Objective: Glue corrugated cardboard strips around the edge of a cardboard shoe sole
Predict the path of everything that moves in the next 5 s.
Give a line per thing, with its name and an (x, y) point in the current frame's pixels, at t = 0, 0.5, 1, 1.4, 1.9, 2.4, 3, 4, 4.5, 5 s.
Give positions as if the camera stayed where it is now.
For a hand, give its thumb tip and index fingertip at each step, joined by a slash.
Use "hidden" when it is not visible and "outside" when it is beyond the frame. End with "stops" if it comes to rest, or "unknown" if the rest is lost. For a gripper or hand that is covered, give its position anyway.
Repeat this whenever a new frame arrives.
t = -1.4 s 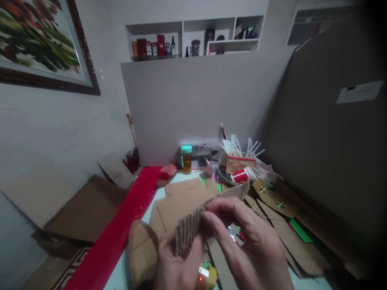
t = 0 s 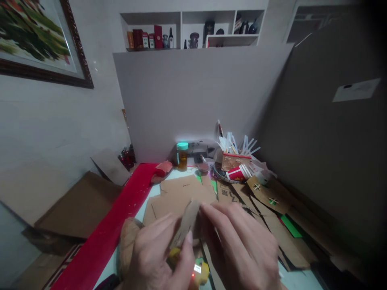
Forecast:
corrugated cardboard strip: (189, 222) (190, 245) (176, 251) (168, 255) (174, 253) (175, 254) (175, 255) (177, 251) (180, 250) (171, 247)
left hand: (184, 232)/(195, 244) (181, 216)/(194, 208) (189, 213)/(202, 204) (189, 212)/(195, 221) (192, 215)/(185, 233) (193, 214)/(202, 215) (190, 214)/(200, 209) (191, 215)/(177, 237) (190, 209)/(204, 220) (177, 198)/(181, 223)
right hand: (207, 222)/(204, 211) (213, 220)/(211, 213) (204, 222)/(204, 230) (205, 234)/(196, 226) (200, 237)/(193, 238) (206, 228)/(203, 237) (206, 229)/(201, 237) (199, 236)/(191, 225) (217, 211)/(220, 224) (201, 231)/(219, 255)

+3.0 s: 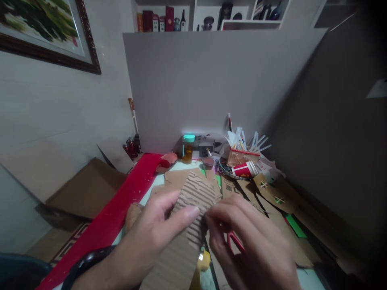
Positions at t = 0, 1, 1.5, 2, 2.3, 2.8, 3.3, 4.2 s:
corrugated cardboard strip: (184, 240) (185, 236) (190, 236) (181, 232) (190, 225) (195, 224) (196, 225) (193, 223)
left hand: (201, 202)/(210, 199) (201, 204)/(186, 224) (201, 197)/(215, 209) (189, 186)/(191, 210) (186, 192)/(184, 211) (192, 196)/(186, 221) (193, 196)/(193, 217) (197, 191)/(204, 201)
right hand: (217, 219)/(212, 226) (207, 225)/(200, 213) (229, 202)/(232, 215) (211, 220)/(228, 244) (210, 214)/(205, 212) (215, 214)/(203, 212) (221, 208)/(221, 219) (223, 199)/(224, 214)

